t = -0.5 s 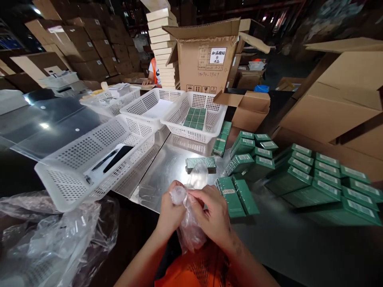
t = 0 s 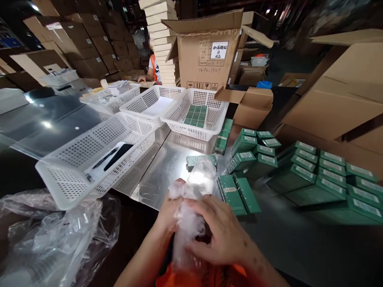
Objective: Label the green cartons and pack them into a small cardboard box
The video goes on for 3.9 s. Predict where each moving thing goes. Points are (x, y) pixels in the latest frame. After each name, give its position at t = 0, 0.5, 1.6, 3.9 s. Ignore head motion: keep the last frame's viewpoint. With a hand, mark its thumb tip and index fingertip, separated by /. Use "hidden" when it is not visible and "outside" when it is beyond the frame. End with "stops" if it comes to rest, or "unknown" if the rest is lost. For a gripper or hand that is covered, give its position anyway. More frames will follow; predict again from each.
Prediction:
crumpled bunch of clear plastic film: (190, 214) (201, 200) (200, 203) (18, 274)
right hand: (187, 235)/(185, 201) (215, 207)/(209, 212) (220, 212)/(205, 211) (49, 270)/(36, 281)

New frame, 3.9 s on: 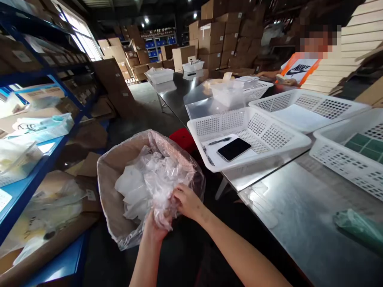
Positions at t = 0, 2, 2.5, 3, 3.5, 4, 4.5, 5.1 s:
green carton: (361, 230) (361, 230) (361, 230) outside outside outside outside outside
small clear plastic scrap: hidden outside outside (376, 203) (382, 235) outside hidden hidden
right hand: (176, 200)/(173, 202) (249, 226)/(239, 214) outside (348, 223)/(339, 217) (319, 233)/(318, 241) outside outside outside

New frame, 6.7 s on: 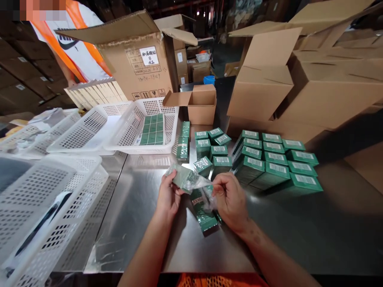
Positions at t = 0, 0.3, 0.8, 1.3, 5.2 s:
green carton: (186, 179) (188, 182) (179, 176) (188, 180) (166, 222)
clear carton wrapper: (202, 187) (204, 193) (204, 181) (209, 191) hidden
left hand: (179, 170)/(177, 172) (185, 173)/(178, 175) (174, 169)/(164, 174) (184, 172)/(173, 173) (154, 233)/(155, 211)
right hand: (218, 182)/(216, 189) (212, 187)/(208, 182) (201, 192)/(201, 184) (209, 195)/(209, 201) unknown

